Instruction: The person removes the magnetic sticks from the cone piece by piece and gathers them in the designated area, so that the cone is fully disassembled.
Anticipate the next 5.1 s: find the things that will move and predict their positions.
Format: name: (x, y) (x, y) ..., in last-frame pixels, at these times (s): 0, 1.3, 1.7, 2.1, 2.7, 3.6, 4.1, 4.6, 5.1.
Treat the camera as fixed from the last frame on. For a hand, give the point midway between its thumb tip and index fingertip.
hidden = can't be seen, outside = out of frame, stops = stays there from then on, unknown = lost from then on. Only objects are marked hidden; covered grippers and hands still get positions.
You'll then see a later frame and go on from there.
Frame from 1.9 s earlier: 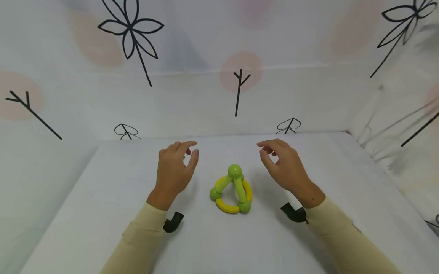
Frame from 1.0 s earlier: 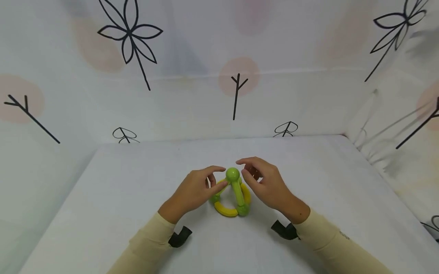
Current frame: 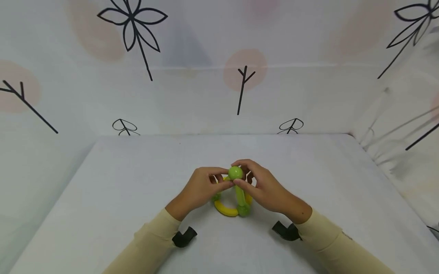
green ball: (235, 174) (237, 173) (238, 173) (244, 165) (260, 163) stops
lime straight stick: (226, 180) (228, 179) (228, 179) (231, 180) (230, 180) (226, 181) (224, 181) (220, 178) (208, 175)
yellow straight stick: hidden hidden hidden (238, 176) (238, 176) (238, 176) (237, 177) (245, 172) (258, 173)
left hand: (240, 181) (243, 182) (243, 182) (243, 181) (242, 181) (238, 180) (234, 183) (229, 182) (218, 179)
right hand: (239, 176) (242, 174) (243, 174) (249, 166) (264, 165) (260, 164) (243, 180) (248, 180) (260, 181)

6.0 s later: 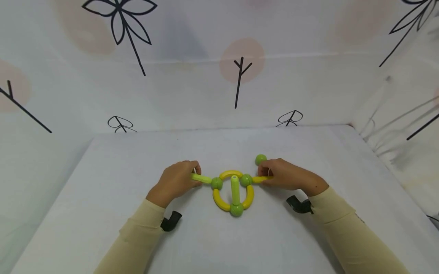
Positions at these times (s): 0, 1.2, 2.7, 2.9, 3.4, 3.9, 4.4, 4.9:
lime straight stick: (235, 190) (235, 190) (247, 189) (247, 189) (246, 182) (267, 159) (290, 158) (298, 172)
left hand: (206, 182) (218, 180) (244, 211) stops
right hand: (267, 183) (253, 177) (251, 193) (252, 192) (253, 184) (271, 160) (291, 156) (300, 166)

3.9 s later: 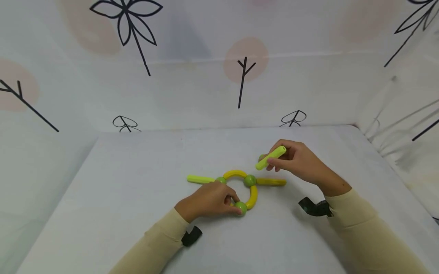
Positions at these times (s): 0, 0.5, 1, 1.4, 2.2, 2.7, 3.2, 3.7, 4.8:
lime straight stick: (271, 158) (293, 157) (301, 171) (298, 170) hidden hidden (301, 170) stops
left hand: (246, 211) (247, 212) (247, 212) (247, 211) (247, 211) (258, 184) stops
right hand: (274, 159) (294, 155) (304, 165) (299, 165) (276, 168) (272, 175) (273, 183) (271, 189) (270, 189)

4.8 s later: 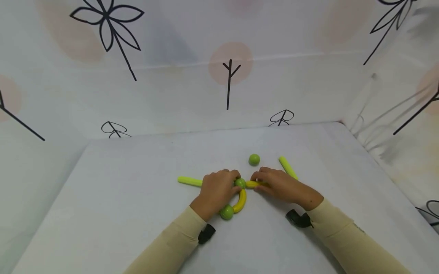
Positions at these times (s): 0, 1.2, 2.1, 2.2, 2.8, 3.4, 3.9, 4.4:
lime straight stick: (191, 181) (191, 181) (191, 181) (191, 181) (191, 181) (192, 176) (194, 172) (209, 168)
yellow straight stick: (257, 184) (296, 161) (295, 166) stops
green ball: (240, 183) (241, 184) (240, 183) (240, 183) (240, 183) (239, 184) (237, 199) (228, 212)
green ball: (226, 212) (226, 212) (226, 212) (226, 212) (226, 212) (227, 212) (212, 217) (195, 211)
yellow curved stick: hidden hidden hidden hidden (211, 203) (212, 205) (203, 207) (202, 187)
yellow curved stick: (241, 202) (241, 202) (241, 202) (241, 202) (241, 202) (240, 203) (230, 215) (211, 222)
yellow curved stick: (224, 174) (224, 174) (224, 174) (224, 174) (224, 174) (224, 176) (226, 183) (225, 191)
left hand: (247, 185) (248, 185) (248, 184) (247, 181) (210, 163) (213, 194) (212, 194) (214, 189)
right hand: (260, 188) (299, 158) (297, 156) (294, 154) (251, 163) (238, 181) (237, 189) (238, 204)

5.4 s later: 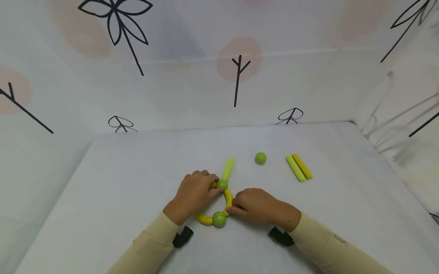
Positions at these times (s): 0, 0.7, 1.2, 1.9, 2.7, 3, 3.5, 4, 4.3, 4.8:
lime straight stick: (228, 170) (232, 173) (236, 182) (240, 188) (238, 186) (248, 171) (301, 146) (308, 161) (309, 163) (308, 165)
green ball: (222, 185) (223, 188) (227, 192) stops
green ball: (219, 219) (214, 222) (213, 224) stops
yellow curved stick: (228, 200) (227, 207) (228, 211) stops
right hand: (238, 215) (241, 203) (245, 182) (246, 191) (247, 190) (254, 174) (306, 148) (311, 156) (310, 158) (309, 148)

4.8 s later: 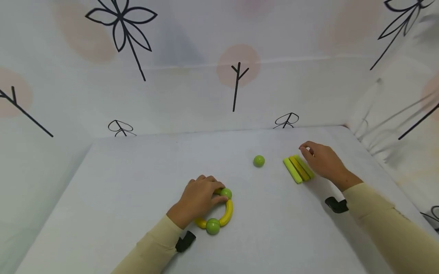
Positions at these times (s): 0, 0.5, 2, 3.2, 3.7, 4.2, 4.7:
green ball: (226, 194) (226, 195) (227, 196) (228, 195) (229, 199) (229, 206) (230, 211)
green ball: (213, 226) (213, 226) (213, 226) (212, 225) (211, 227) (203, 228) (201, 228)
yellow curved stick: (201, 224) (201, 224) (201, 224) (199, 218) (198, 218) (193, 216) (191, 213)
yellow curved stick: (228, 214) (228, 214) (228, 214) (228, 214) (227, 218) (222, 226) (219, 230)
left hand: (232, 195) (219, 187) (216, 193) (217, 191) (217, 190) (215, 187) (207, 196)
right hand: (305, 151) (253, 168) (231, 199) (232, 197) (233, 200) (233, 208) (233, 213)

